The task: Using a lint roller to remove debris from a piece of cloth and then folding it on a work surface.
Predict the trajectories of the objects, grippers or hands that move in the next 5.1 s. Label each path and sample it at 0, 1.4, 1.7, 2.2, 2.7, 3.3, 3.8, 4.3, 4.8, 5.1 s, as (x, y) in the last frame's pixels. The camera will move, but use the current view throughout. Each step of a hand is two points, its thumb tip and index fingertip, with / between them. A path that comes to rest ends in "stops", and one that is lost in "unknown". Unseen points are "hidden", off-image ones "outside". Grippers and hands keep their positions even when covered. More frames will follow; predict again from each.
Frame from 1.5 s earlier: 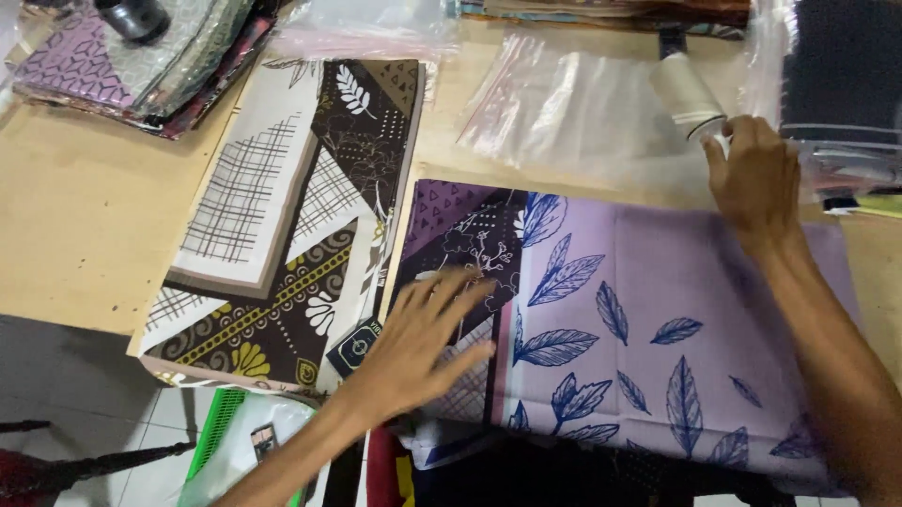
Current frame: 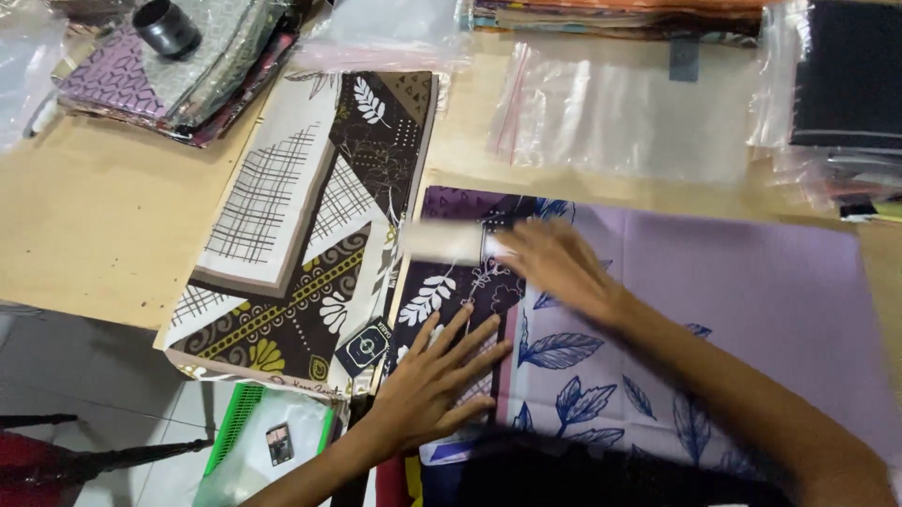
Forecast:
white lint roller: (451, 242) (615, 393) outside (617, 250) (809, 239) (792, 279) outside (870, 377) (733, 396) (895, 423)
left hand: (498, 405)/(512, 341) (508, 354)/(492, 283) (504, 357)/(489, 284) (561, 257)/(567, 210) (558, 259)/(563, 207) (559, 267)/(563, 199) (558, 270)/(560, 200) (557, 271)/(560, 200) (554, 375)/(557, 290) (560, 378)/(562, 289)
right hand: (503, 254)/(495, 235) (624, 488)/(609, 471) outside/(846, 502) (629, 321)/(609, 310) (788, 314)/(777, 318) (777, 367)/(762, 353) (883, 400)/(869, 384) (842, 462)/(830, 437) (732, 490)/(718, 464) outside/(848, 486)

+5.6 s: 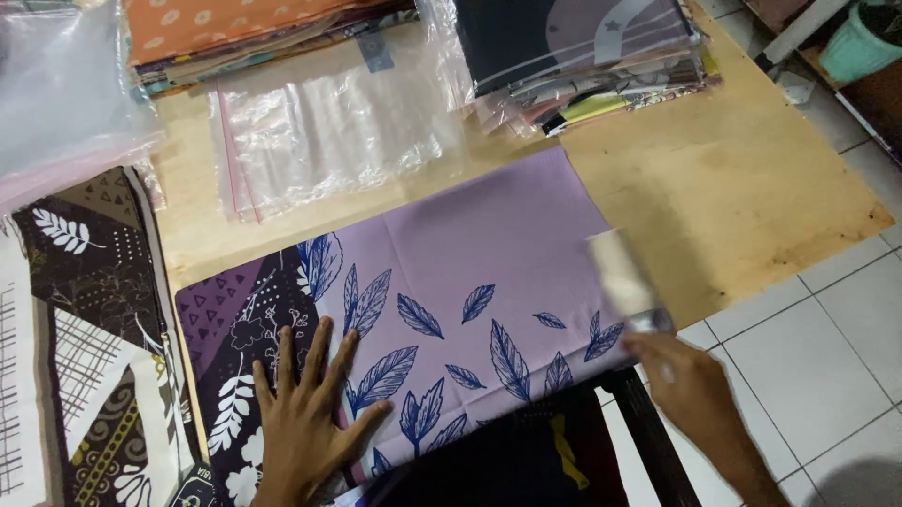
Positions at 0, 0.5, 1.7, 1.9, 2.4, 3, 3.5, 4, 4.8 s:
white lint roller: (623, 279) (452, 236) (476, 212) (476, 219) (459, 293) (488, 345) (664, 254) (521, 168) (570, 155)
left hand: (388, 405)/(351, 326) (363, 291)/(343, 236) (358, 291)/(339, 236) (357, 290)/(337, 236) (359, 304)/(329, 233) (361, 305)/(333, 234) (363, 305)/(332, 233) (387, 318)/(359, 250) (386, 322)/(358, 251)
right hand: (636, 352)/(624, 341) (490, 291)/(474, 287) (503, 276)/(493, 277) (510, 278)/(496, 271) (499, 368)/(483, 352) (530, 423)/(508, 407) (666, 329)/(652, 317) (551, 225)/(537, 219) (579, 210)/(570, 207)

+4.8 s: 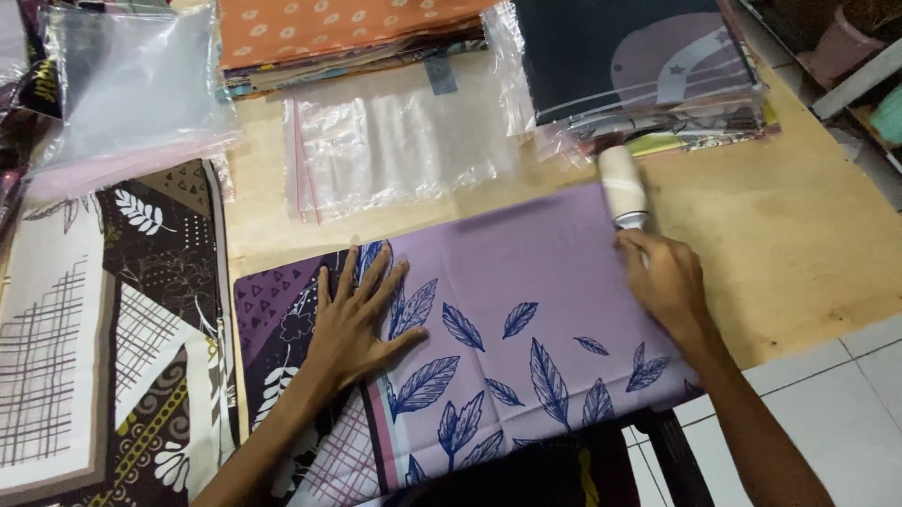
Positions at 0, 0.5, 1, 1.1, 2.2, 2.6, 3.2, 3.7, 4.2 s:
white lint roller: (623, 190) (550, 328) (540, 363) (569, 353) (387, 233) (304, 364) (287, 227) (459, 240) (467, 256)
left hand: (430, 333)/(408, 262) (393, 403)/(362, 331) (392, 406)/(361, 333) (393, 406)/(362, 333) (439, 498)/(431, 430) outside/(430, 429) (315, 358)/(288, 314) (332, 294)/(309, 257) (349, 300)/(325, 256)
right hand: (628, 245)/(618, 241) (591, 405)/(571, 389) (574, 452)/(553, 434) (596, 433)/(584, 416) (437, 246)/(433, 223) (370, 337)/(346, 321) (368, 293)/(341, 297) (489, 295)/(481, 293) (513, 319)/(493, 313)

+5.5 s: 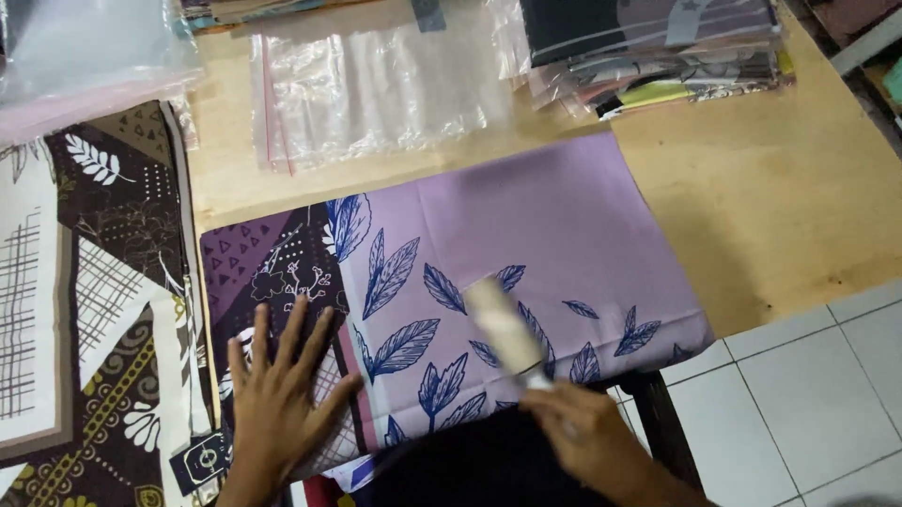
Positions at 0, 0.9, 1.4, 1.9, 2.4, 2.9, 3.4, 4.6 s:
white lint roller: (506, 330) (686, 285) (463, 221) (584, 148) (649, 150) (586, 208) (493, 296) (607, 311)
left hand: (356, 381)/(328, 306) (352, 381)/(319, 307) (390, 260)/(381, 204) (394, 265)/(376, 198) (389, 272)/(370, 193) (386, 275)/(369, 197) (388, 278)/(370, 196) (356, 394)/(316, 309)
right hand: (537, 418)/(519, 400) (690, 367)/(673, 354) (506, 279)/(491, 277) (595, 228)/(578, 218) (650, 213)/(637, 207) (598, 285)/(587, 271) (521, 377)/(512, 357) (628, 395)/(617, 378)

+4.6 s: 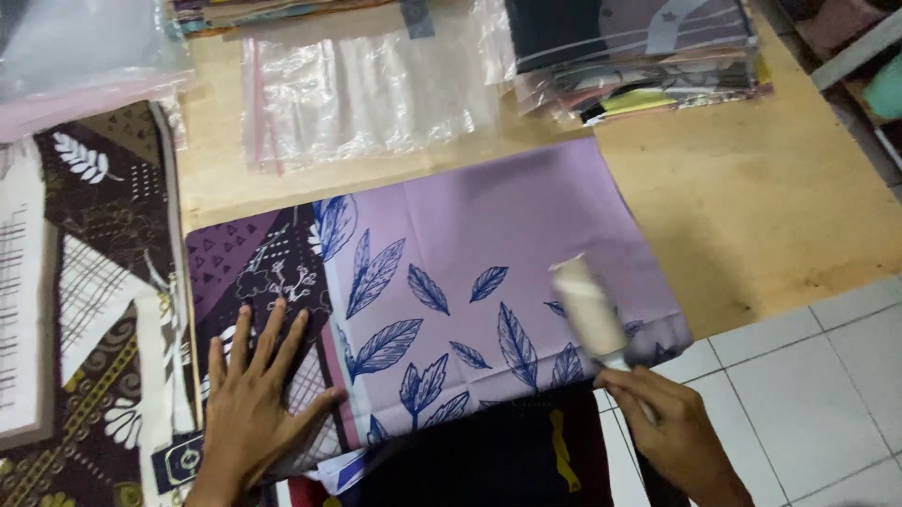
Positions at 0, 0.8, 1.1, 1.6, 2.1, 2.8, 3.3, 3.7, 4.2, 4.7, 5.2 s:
white lint roller: (589, 311) (281, 344) (221, 212) (236, 281) (221, 398) (547, 294) (530, 305) (542, 313) (710, 257) (533, 99) (432, 168)
left hand: (341, 394)/(302, 309) (363, 458)/(344, 402) (362, 468)/(335, 404) (347, 472)/(326, 402) (155, 424)/(131, 339) (305, 360)/(285, 308) (309, 367)/(280, 310) (312, 366)/(281, 310) (307, 367)/(279, 312) (298, 266)/(260, 214) (360, 272)/(344, 212)
right hand: (609, 394)/(599, 378) (359, 332)/(333, 313) (288, 216)/(268, 193) (308, 265)/(280, 247) (271, 498)/outside (552, 381)/(542, 371) (563, 391)/(551, 377) (563, 409)/(547, 402) (695, 336)/(690, 330) (554, 194)/(570, 178) (483, 204)/(477, 185)

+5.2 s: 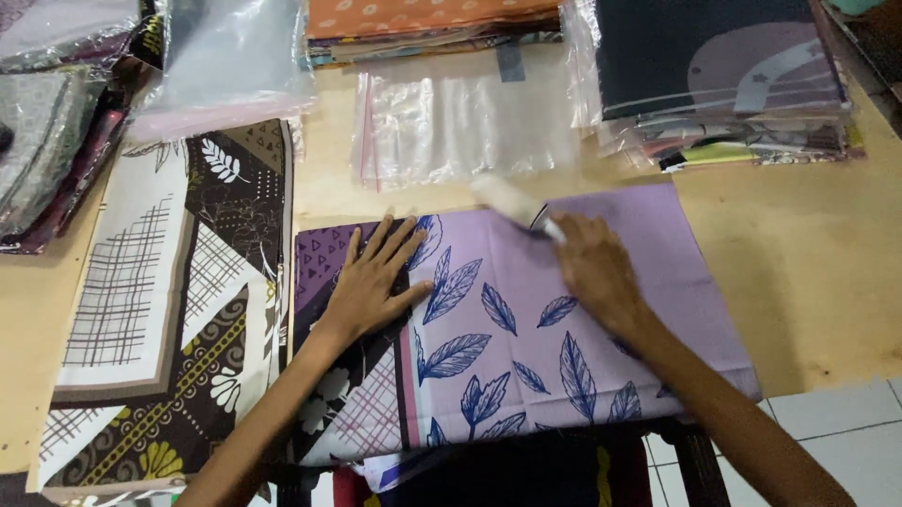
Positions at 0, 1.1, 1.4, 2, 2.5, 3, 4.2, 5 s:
white lint roller: (512, 203) (465, 234) (443, 263) (486, 240) (528, 223) (579, 226) (628, 211) (696, 220)
left hand: (437, 289)/(429, 234) (427, 306)/(400, 212) (423, 289)/(407, 216) (427, 295)/(408, 217) (426, 294)/(408, 216) (423, 296)/(405, 219) (407, 286)/(386, 215) (408, 289)/(388, 217)
right hand: (556, 241)/(551, 222) (504, 284)/(495, 270) (491, 317)/(476, 308) (510, 312)/(493, 294) (534, 289)/(525, 271) (572, 283)/(568, 279) (638, 269)/(627, 256) (697, 279)/(683, 269)

